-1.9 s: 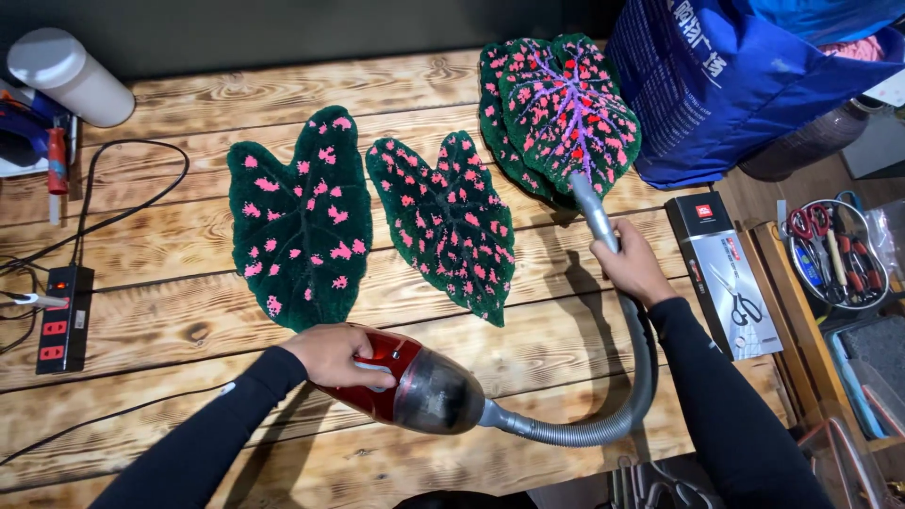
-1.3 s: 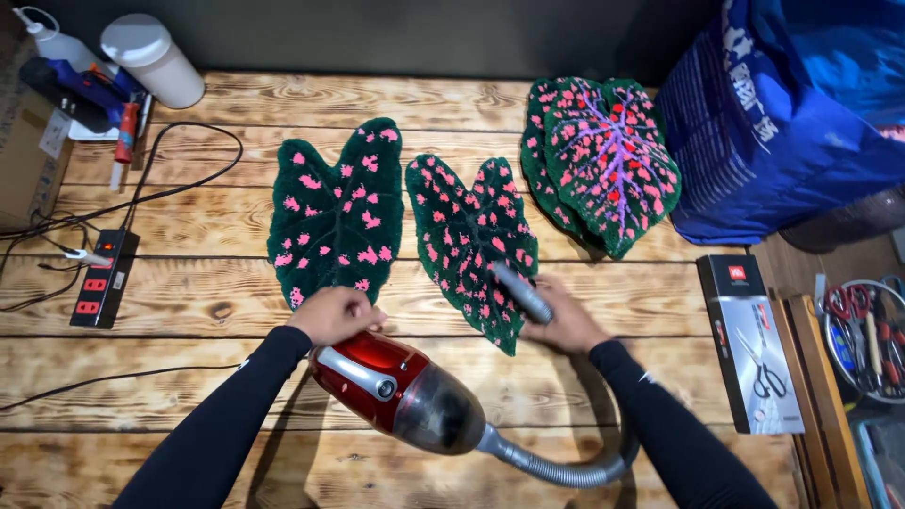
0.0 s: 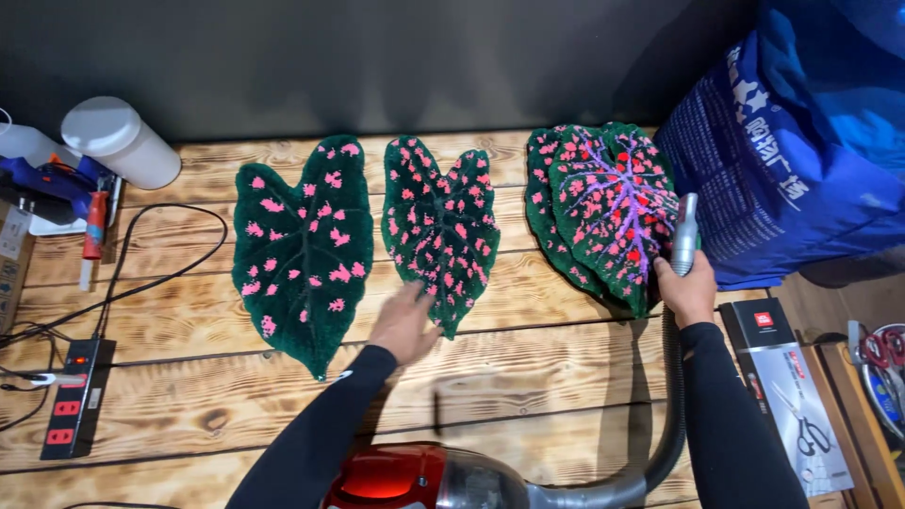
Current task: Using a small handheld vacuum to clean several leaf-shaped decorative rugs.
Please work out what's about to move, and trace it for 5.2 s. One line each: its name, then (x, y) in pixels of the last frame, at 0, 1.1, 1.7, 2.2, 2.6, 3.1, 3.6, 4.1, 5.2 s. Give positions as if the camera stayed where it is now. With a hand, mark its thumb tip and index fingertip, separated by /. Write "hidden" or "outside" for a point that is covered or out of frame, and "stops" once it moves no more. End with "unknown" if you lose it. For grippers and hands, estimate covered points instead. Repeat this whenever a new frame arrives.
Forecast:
red handheld vacuum with gray hose: (431, 481) outside outside outside outside outside outside stops
green leaf rug with sparse pink spots: (304, 247) (304, 247) (304, 247) (304, 247) (304, 247) (304, 247) (304, 247) (311, 245) (281, 249)
leaf rug with purple veins: (617, 209) (629, 271) (574, 370) (569, 371) (569, 369) (546, 355) stops
left hand: (438, 332)/(429, 297) outside outside outside outside (261, 438)/(250, 448) (287, 337)/(285, 352) (308, 338)/(310, 347) (276, 329)/(275, 338)
right hand: (661, 260)/(678, 262) (675, 331)/(665, 301) (655, 463)/(647, 451) (645, 425)/(641, 407) (645, 393)/(649, 372) (423, 402)/(428, 374) (348, 369)/(349, 352) (340, 359)/(338, 354) (324, 343)/(316, 351)

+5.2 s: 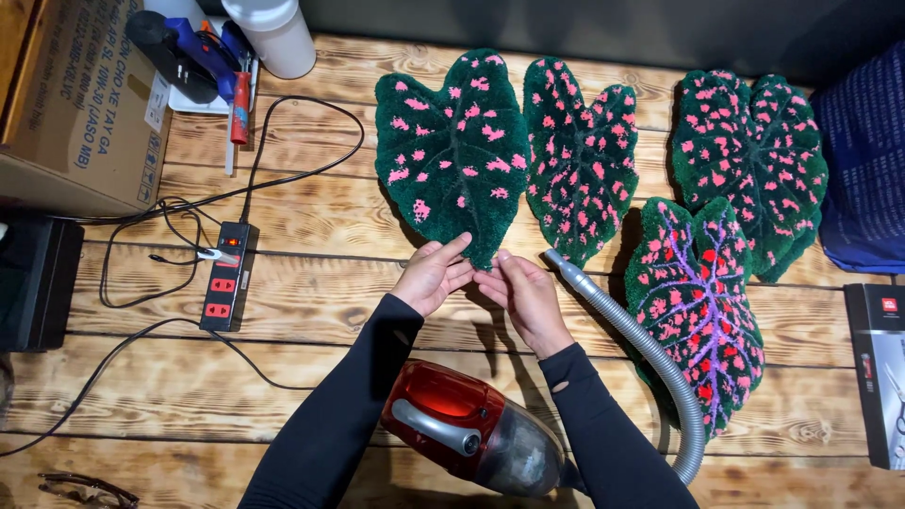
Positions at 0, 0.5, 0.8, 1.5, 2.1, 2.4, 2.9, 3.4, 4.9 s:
green leaf rug with sparse pink spots: (454, 158) (453, 158) (450, 158) (456, 164) (458, 165) (459, 164) (462, 165) (447, 169) (510, 179)
left hand: (464, 237)/(455, 247) (464, 236)/(456, 244) (463, 232)/(457, 246) (478, 258)/(461, 263) (485, 259)/(471, 266) (487, 260)/(477, 265) (481, 266)/(464, 271) (463, 285)/(451, 276) (616, 324)/(598, 317)
right hand: (506, 257)/(495, 264) (492, 265)/(488, 260) (503, 259)/(490, 260) (487, 291)/(500, 269) (493, 283)/(505, 271) (494, 290)/(519, 275) (501, 294)/(511, 282) (520, 311)/(516, 307) (799, 356)/(792, 364)

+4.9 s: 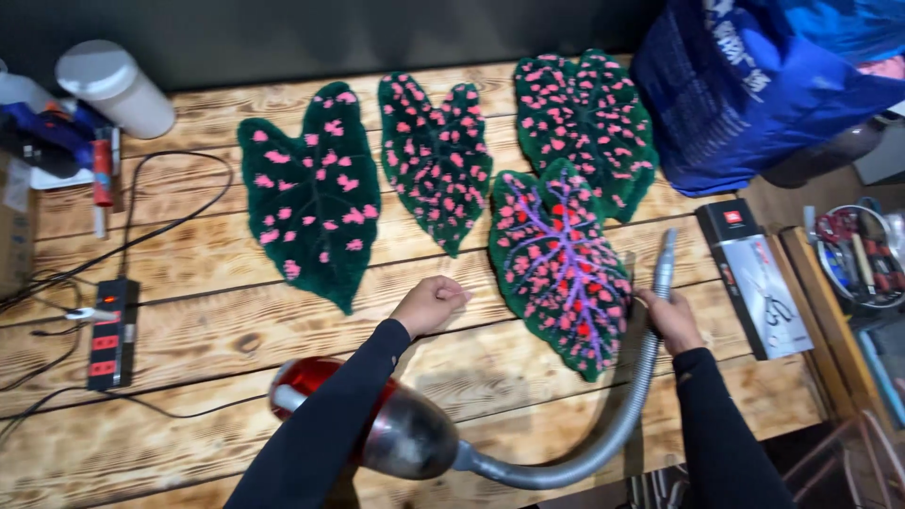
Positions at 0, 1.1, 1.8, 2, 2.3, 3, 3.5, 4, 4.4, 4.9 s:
red handheld vacuum with gray hose: (375, 421) (370, 413) (370, 415) (368, 406) (363, 368) (369, 384) (354, 394) (370, 427) (387, 416) (443, 421)
leaf rug with purple veins: (561, 266) (525, 282) (497, 266) (435, 221) (380, 172) (364, 169) stops
wide green leaf rug with pink spots: (585, 131) (585, 131) (585, 131) (585, 131) (585, 131) (565, 138) (570, 135) (582, 230) (580, 294) (582, 310)
left hand: (469, 298)/(460, 297) (456, 277)/(453, 273) (425, 259)/(421, 247) (366, 222)/(363, 207) (313, 180)/(306, 165) (399, 224)/(392, 211) (368, 363)/(340, 364) (341, 426)/(311, 414) (385, 420)/(345, 396) (435, 408)/(401, 386)
right hand: (640, 290)/(640, 299) (589, 319)/(594, 316) (563, 291)/(570, 291) (501, 249)/(505, 241) (445, 201)/(449, 193) (593, 192)/(600, 196) (610, 185)/(612, 184) (645, 285)/(645, 286) (647, 360)/(644, 348) (628, 401)/(630, 392)

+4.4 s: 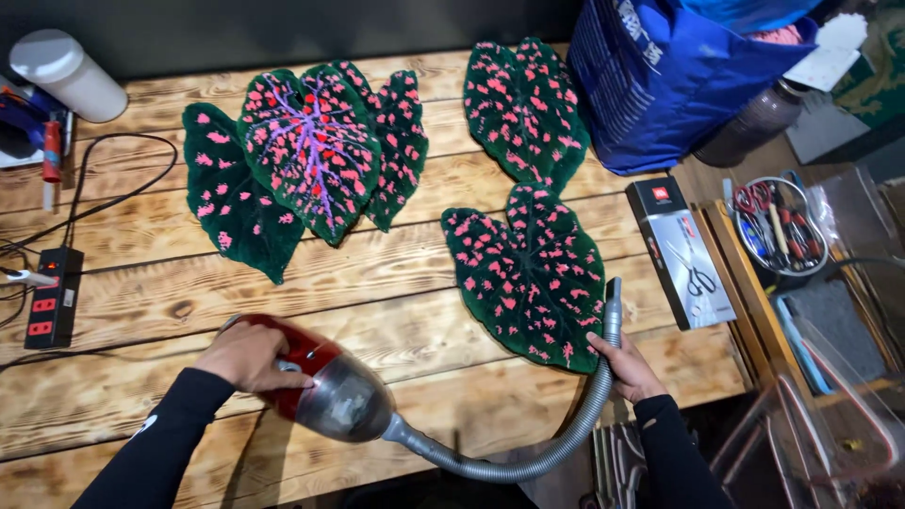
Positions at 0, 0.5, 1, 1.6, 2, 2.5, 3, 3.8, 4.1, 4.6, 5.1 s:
red handheld vacuum with gray hose: (311, 380) (364, 377) (338, 402) (332, 396) (342, 397) (313, 389) (316, 393) (306, 395) (303, 397) (310, 398) (322, 388)
wide green leaf rug with pink spots: (529, 274) (520, 286) (523, 288) (523, 288) (523, 288) (525, 283) (544, 286) (547, 277) (541, 278) (518, 284) (488, 283)
left hand: (310, 384)/(278, 364) (361, 374)/(333, 356) (344, 390)/(332, 361) (316, 406)/(303, 374) (426, 283)/(420, 299) (474, 279)/(466, 293) (501, 282)/(497, 287) (530, 247)/(526, 251) (527, 248)/(527, 253) (490, 258)/(493, 263) (437, 299)/(438, 291)
right hand: (589, 335)/(590, 325) (560, 372)/(565, 364) (467, 374)/(475, 388) (426, 286)/(432, 300) (475, 387)/(478, 404) (480, 389)/(480, 399) (508, 385)/(509, 394) (515, 386)/(524, 391) (518, 384)/(532, 391) (520, 373)/(532, 361) (468, 314)/(469, 299)

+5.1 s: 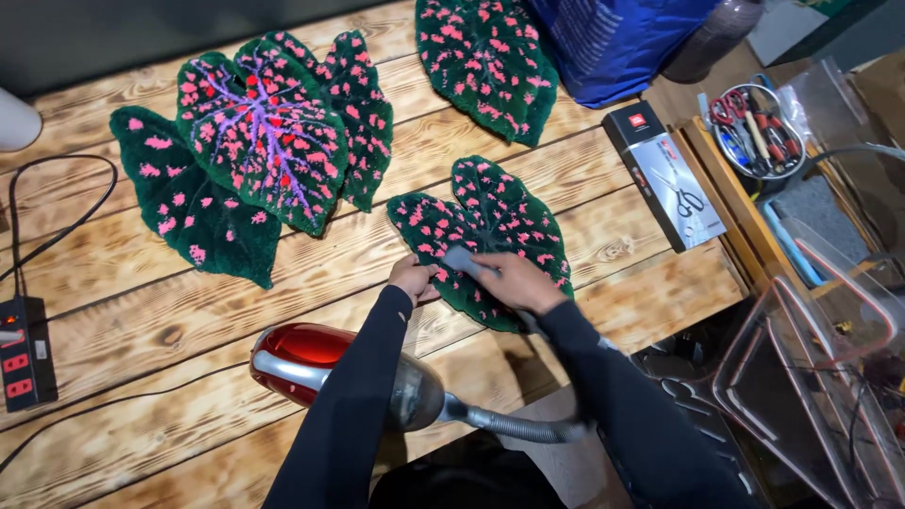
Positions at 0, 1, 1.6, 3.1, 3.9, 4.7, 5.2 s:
red handheld vacuum with gray hose: (346, 376) (352, 376) (351, 375) (356, 373) (362, 373) (350, 358) (349, 353)
wide green leaf rug with pink spots: (486, 240) (469, 259) (469, 259) (465, 248) (465, 246) (472, 237) (471, 230)
left hand: (436, 266)/(435, 258) (416, 270)/(407, 259) (413, 271)/(405, 259) (410, 263)/(401, 254) (407, 261)/(398, 252) (482, 301)/(455, 240) (482, 299)/(454, 237)
right hand: (478, 273)/(474, 258) (455, 250)/(459, 261) (440, 222)/(433, 216) (513, 225)/(501, 217) (553, 253)/(545, 250) (509, 172)/(507, 164) (485, 134)/(481, 129)

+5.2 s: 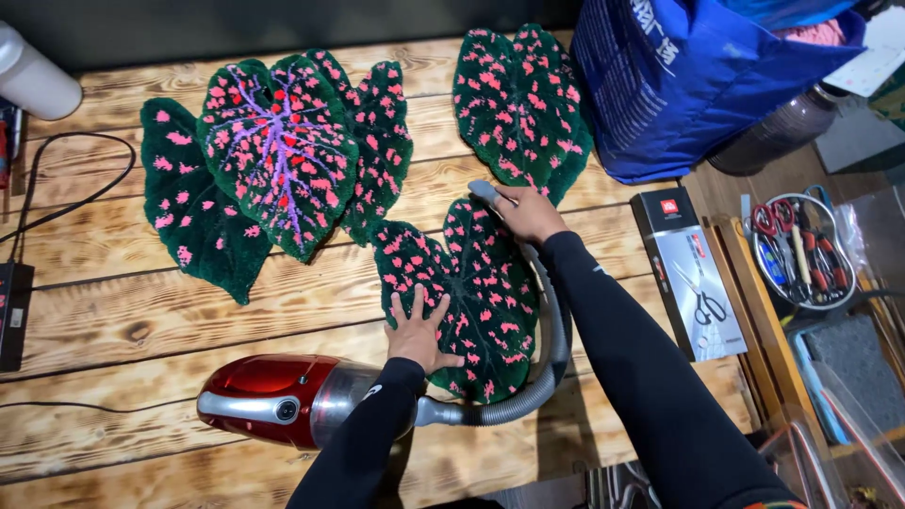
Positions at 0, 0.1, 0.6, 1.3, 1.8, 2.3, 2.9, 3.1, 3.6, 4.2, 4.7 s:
red handheld vacuum with gray hose: (304, 402) (303, 400) (313, 411) (307, 421) (311, 418) (307, 424) (318, 428) (323, 428) (340, 427) (317, 420) (329, 386)
wide green leaf rug with pink spots: (461, 297) (460, 297) (457, 303) (462, 299) (462, 299) (467, 301) (469, 302) (467, 300) (470, 280) (267, 218) (134, 210)
left hand: (460, 369)/(446, 295) (460, 371)/(446, 296) (463, 370)/(447, 296) (466, 372)/(451, 297) (426, 313)/(390, 301) (415, 296)/(389, 309) (406, 289)/(406, 293) (402, 282)/(399, 286) (414, 268)/(414, 246) (165, 206)/(181, 191) (27, 216)/(46, 207)
right hand: (497, 200)/(495, 192) (496, 186)/(499, 177) (548, 287)/(543, 275) (525, 462)/(520, 425) (587, 461)/(597, 438) (610, 391)/(626, 392) (607, 267)/(617, 276) (589, 255)/(600, 262) (538, 276)/(538, 273) (364, 221)/(361, 192) (357, 184)/(357, 173)

